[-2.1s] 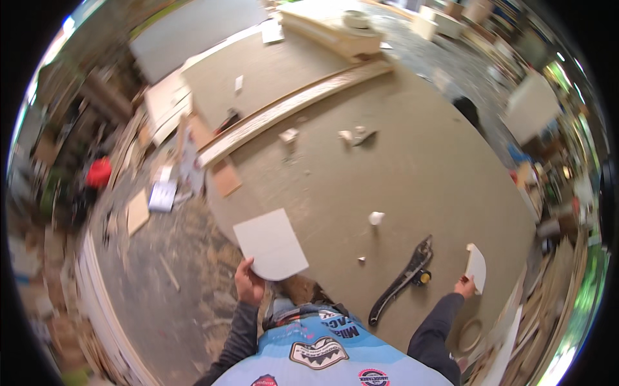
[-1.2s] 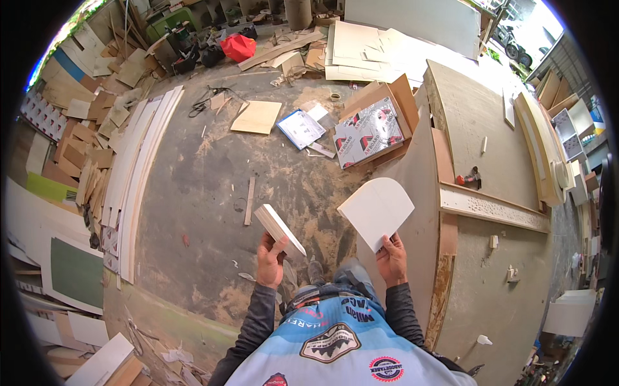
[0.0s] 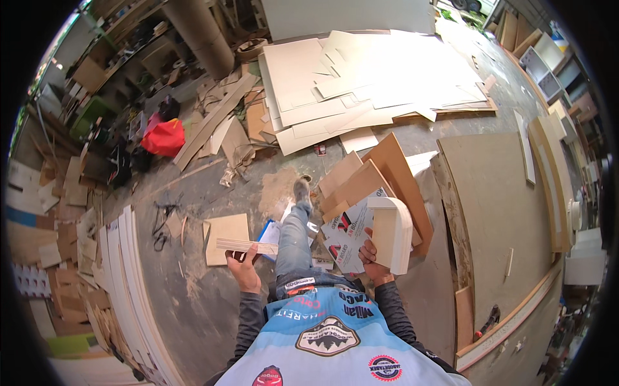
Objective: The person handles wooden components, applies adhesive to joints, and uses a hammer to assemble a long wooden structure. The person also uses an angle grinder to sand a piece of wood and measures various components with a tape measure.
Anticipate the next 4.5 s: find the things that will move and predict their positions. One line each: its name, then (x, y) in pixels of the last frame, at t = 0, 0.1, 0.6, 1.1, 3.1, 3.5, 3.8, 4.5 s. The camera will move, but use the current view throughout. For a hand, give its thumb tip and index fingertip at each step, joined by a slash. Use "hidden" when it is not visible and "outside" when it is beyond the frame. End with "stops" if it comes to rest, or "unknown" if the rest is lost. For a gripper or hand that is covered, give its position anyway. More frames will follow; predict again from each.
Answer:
white plywood piece with rounded corner: (246, 247) (250, 213) (291, 67) (356, 66) (535, 106) (552, 128) (565, 151) (572, 180)
white plywood piece with rounded corner: (391, 233) (395, 206) (406, 129) (435, 118) (545, 160) (544, 155) (549, 156) (543, 148)
left hand: (253, 245)/(238, 238) (252, 212)/(242, 206) (294, 67)/(288, 65) (356, 62)/(354, 61) (535, 99)/(537, 104) (553, 121)/(553, 127) (567, 144)/(567, 151) (577, 180)/(575, 187)
right hand: (384, 236)/(366, 228) (385, 209)/(368, 201) (399, 129)/(383, 121) (432, 121)/(424, 111) (544, 156)/(545, 163) (544, 150)/(543, 156) (545, 145)/(545, 146) (543, 141)/(542, 152)

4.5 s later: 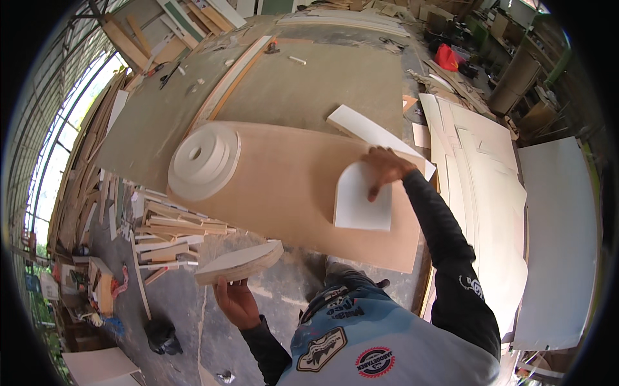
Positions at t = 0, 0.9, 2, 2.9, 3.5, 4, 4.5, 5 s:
white plywood piece with rounded corner: (239, 262) (260, 210) (261, 218) stops
white plywood piece with rounded corner: (363, 197) (399, 148) (411, 148) stops
left hand: (219, 281)/(215, 265) (230, 223)/(231, 206) (236, 236)/(233, 219) (228, 228)/(227, 211) stops
right hand: (375, 198)/(363, 158) (420, 172)/(422, 150) (425, 171)/(431, 157) (420, 172)/(425, 156) stops

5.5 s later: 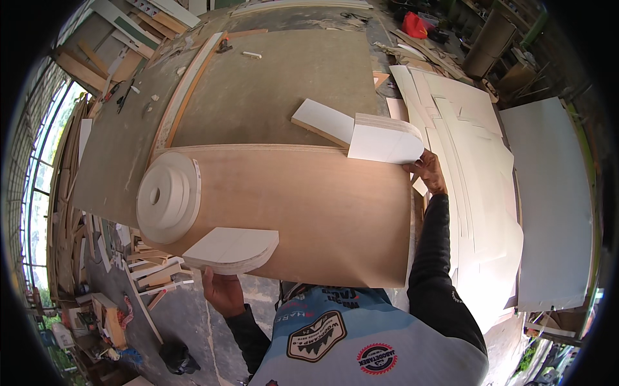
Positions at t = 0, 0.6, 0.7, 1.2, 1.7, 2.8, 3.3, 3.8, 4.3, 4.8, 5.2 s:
white plywood piece with rounded corner: (232, 250) (233, 250) (234, 249) (225, 237) (208, 224) (125, 157) (133, 149) (143, 159) (145, 156) (168, 142) (183, 145)
white plywood piece with rounded corner: (385, 140) (386, 137) (386, 135) (391, 142) (356, 180) (362, 182) stops
left hand: (206, 271)/(202, 252) (206, 271)/(202, 252) (207, 271)/(204, 252) (212, 244)/(196, 226) (204, 218)/(191, 193) (136, 156)/(145, 144) (132, 137)/(136, 125) (128, 154)/(139, 142) (131, 166)/(133, 149) (156, 149)/(159, 129) (168, 162)/(168, 152)
right hand: (405, 168)/(405, 148) (406, 167)/(406, 149) (406, 164)/(406, 148) (411, 166)/(414, 155) (374, 211)/(380, 197) (369, 220)/(377, 213) (369, 220)/(379, 214) (371, 222)/(380, 213) (370, 222)/(379, 217) (370, 223)/(379, 213) (367, 223)/(375, 212)

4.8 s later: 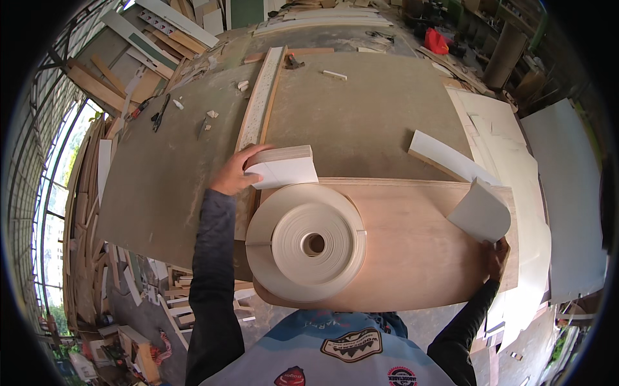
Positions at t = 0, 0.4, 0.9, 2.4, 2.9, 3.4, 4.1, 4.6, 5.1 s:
white plywood piece with rounded corner: (282, 168) (281, 172) (281, 174) (259, 175) (260, 174) (261, 174) (251, 174) (305, 202) (475, 215)
white plywood piece with rounded corner: (481, 211) (480, 213) (480, 217) (501, 182) (499, 187) (496, 184) (524, 210) (513, 309) (505, 308)
left hand: (265, 177)/(266, 151) (262, 192)/(258, 180) (263, 191)/(261, 177) (245, 191)/(247, 172) (248, 192)/(248, 174) (250, 191)/(248, 172) (241, 191)/(238, 177) (329, 222)/(314, 203) (475, 238)/(469, 222)
right hand: (486, 242)/(489, 233) (487, 243)/(490, 233) (485, 245)/(490, 234) (509, 197)/(512, 181) (506, 199)/(513, 183) (503, 199)/(509, 184) (516, 228)/(520, 223) (494, 315)/(499, 312) (491, 320)/(493, 316)

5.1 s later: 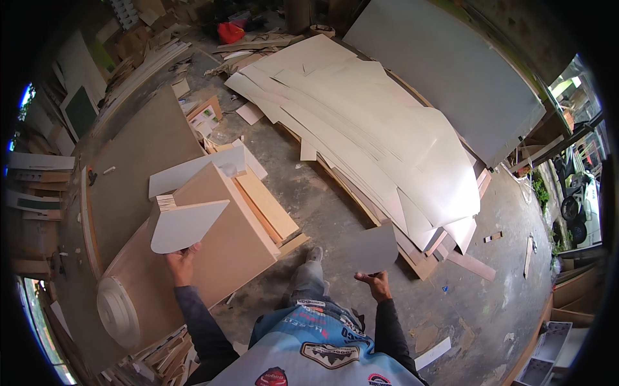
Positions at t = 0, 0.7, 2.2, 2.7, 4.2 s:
white plywood piece with rounded corner: (185, 225) (267, 125) (179, 61) (164, 68) (98, 147)
white plywood piece with rounded corner: (372, 250) (368, 133) (221, 43) (212, 45) (99, 140)
left hand: (198, 244)/(187, 233) (291, 142)/(278, 140) (192, 58)/(188, 60) (171, 62)/(168, 66) (97, 145)/(96, 149)
right hand: (358, 275)/(361, 267) (367, 156)/(365, 157) (229, 46)/(228, 47) (217, 47)/(218, 48) (103, 132)/(104, 132)

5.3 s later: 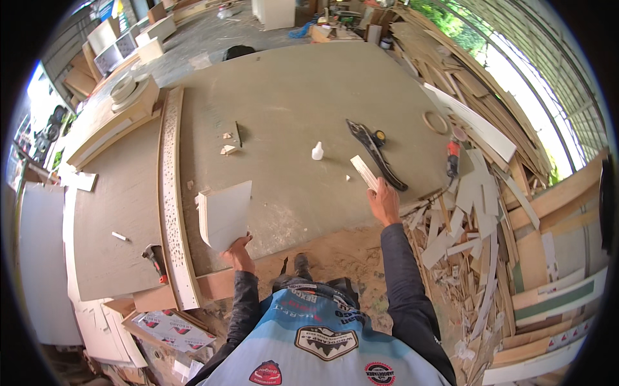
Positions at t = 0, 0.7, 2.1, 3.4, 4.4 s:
white plywood piece with rounded corner: (225, 216) (251, 364) (376, 343) (302, 352) (184, 347)
white plywood piece with rounded corner: (365, 173) (208, 121) (187, 178) (299, 323) (146, 334)
left hand: (244, 239)/(236, 231) (272, 342)/(266, 342) (380, 311)/(379, 311) (319, 355)/(308, 353) (165, 351)/(163, 347)
right hand: (370, 193)/(377, 189) (228, 129)/(224, 121) (204, 175)/(198, 171) (304, 294)/(294, 299) (151, 319)/(150, 311)

